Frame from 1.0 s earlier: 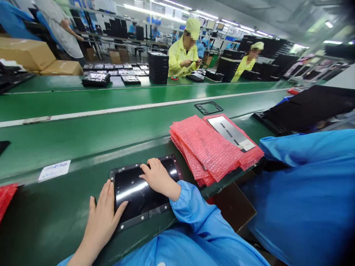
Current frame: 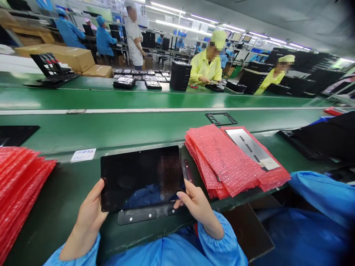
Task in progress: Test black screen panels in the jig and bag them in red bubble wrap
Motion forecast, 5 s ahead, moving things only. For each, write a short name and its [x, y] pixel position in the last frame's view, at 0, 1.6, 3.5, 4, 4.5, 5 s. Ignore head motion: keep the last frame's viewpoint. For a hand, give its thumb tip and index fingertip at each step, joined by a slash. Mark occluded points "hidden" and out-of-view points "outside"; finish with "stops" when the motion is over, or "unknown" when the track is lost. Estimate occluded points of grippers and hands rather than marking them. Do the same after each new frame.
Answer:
black screen panel: [142, 178] [143, 193] [134, 131] [116, 133] [88, 137] [88, 137]
bunch of red bubble wrap bags: [223, 158] [223, 158] [223, 158] [223, 158] [215, 153] [190, 160]
left hand: [107, 182]/[112, 171] [97, 175]/[99, 168] [127, 134]/[122, 133] unknown
right hand: [177, 192]/[171, 182] [182, 194]/[175, 190] [201, 204]/[192, 190] [237, 161]/[229, 157] [218, 158]/[229, 155] [210, 164]/[205, 152]

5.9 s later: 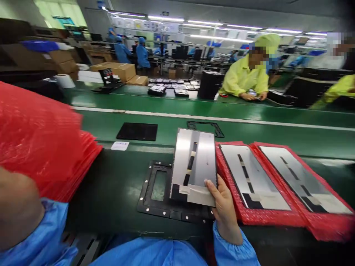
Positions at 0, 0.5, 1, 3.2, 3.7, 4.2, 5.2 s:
black screen panel: [194, 166] [193, 173] [171, 206] [190, 159] [207, 161] [225, 163] [180, 188]
bunch of red bubble wrap bags: [96, 177] outside [32, 165] stops
black plastic frame: [205, 128] [205, 128] [205, 128] hidden [177, 188] [177, 189] hidden
right hand: [208, 179]/[209, 167] [207, 181]/[209, 170] [193, 191]/[175, 188] [219, 176]/[217, 167] unknown

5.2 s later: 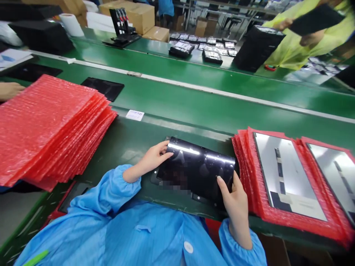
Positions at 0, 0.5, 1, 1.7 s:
left hand: [173, 153]/[172, 142] [172, 156]/[171, 149] [170, 157]/[168, 147] [168, 157]/[168, 149]

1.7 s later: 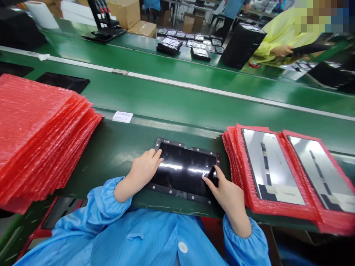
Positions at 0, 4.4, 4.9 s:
black screen panel: [184, 168] [174, 103] [174, 103]
black screen panel: [271, 166] [267, 160] [243, 164]
right hand: [205, 177]/[215, 166] [298, 182]/[305, 190] [311, 197]/[298, 187]

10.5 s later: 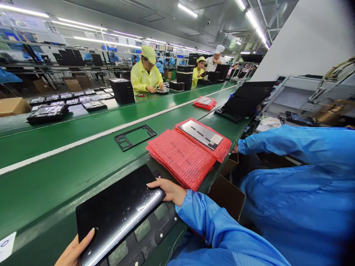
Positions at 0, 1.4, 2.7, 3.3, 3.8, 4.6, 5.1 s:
black screen panel: [119, 211] [120, 213] [124, 210] [164, 164] [154, 184] [138, 219] [140, 222]
black plastic frame: [135, 137] [135, 137] [94, 169] [117, 232] [134, 224] hidden hidden
left hand: [94, 231]/[94, 219] [68, 208]/[78, 205] [55, 185]/[66, 185] [69, 257]/[72, 236] [92, 246]/[93, 230] [96, 242]/[92, 226] [100, 240]/[97, 232]
right hand: [146, 186]/[146, 187] [150, 184]/[145, 184] [153, 185]/[147, 181] [186, 170]/[182, 165] unknown

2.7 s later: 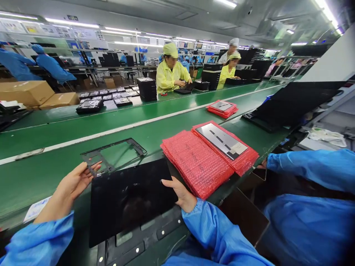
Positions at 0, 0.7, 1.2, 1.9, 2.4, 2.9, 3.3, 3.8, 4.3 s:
black screen panel: [133, 198] [174, 164] [163, 181] [144, 210] [145, 212] [145, 209] [145, 209] [141, 212] [139, 213]
black plastic frame: [114, 157] [125, 215] [140, 213] hidden hidden hidden hidden hidden hidden
left hand: [86, 163]/[93, 165] [88, 223]/[92, 207] [105, 220]/[108, 207] [109, 218]/[107, 204] [112, 218]/[111, 210] [113, 223]/[110, 211] [113, 223]/[110, 211] [109, 224]/[109, 211] [120, 243]/[110, 210]
right hand: [162, 182]/[156, 177] [196, 175]/[193, 168] unknown

